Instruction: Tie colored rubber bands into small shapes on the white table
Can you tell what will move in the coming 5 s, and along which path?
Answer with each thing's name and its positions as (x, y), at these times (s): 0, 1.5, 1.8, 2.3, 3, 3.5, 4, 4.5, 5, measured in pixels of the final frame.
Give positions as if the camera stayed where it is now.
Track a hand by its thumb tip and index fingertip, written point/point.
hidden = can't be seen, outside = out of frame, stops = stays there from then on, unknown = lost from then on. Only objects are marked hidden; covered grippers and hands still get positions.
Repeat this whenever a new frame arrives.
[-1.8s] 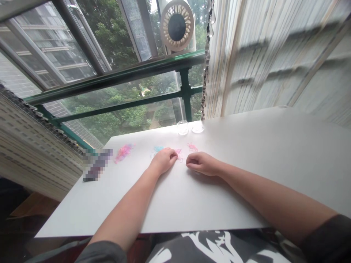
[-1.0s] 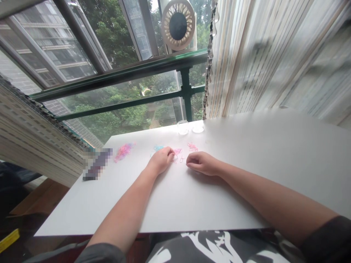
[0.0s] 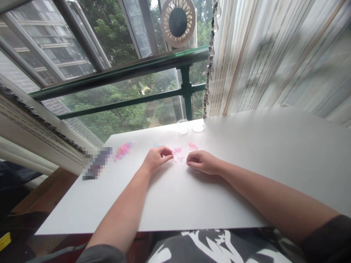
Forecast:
left hand: (173, 157)/(172, 154) (172, 159)/(172, 160) (176, 158)/(175, 162) (173, 156)/(172, 156) (175, 157)/(175, 155) (192, 146)/(195, 146) (183, 141)/(187, 140) (166, 151)/(166, 150) (181, 156)/(181, 153)

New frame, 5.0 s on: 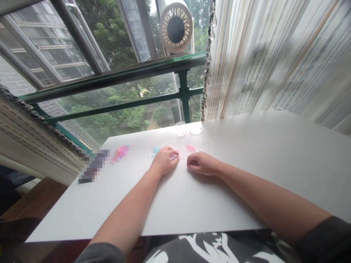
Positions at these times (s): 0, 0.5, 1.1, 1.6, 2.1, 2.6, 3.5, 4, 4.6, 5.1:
left hand: (179, 158)/(179, 156) (181, 159)/(182, 159) (187, 145)/(190, 146) (181, 143)/(184, 142) (181, 148)/(187, 149) (178, 153)/(180, 152) (184, 165)/(186, 162) (184, 166)/(186, 166) (182, 165)/(182, 166) (184, 167)/(184, 168)

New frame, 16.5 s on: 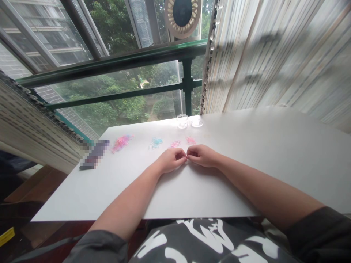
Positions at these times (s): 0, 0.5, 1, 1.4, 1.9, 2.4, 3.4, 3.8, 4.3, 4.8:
left hand: (186, 159)/(185, 160) (186, 160)/(185, 161) (186, 157)/(186, 156) (185, 155)/(186, 154) (183, 154)/(184, 153) (183, 154)/(184, 153) (183, 155)/(184, 156) stops

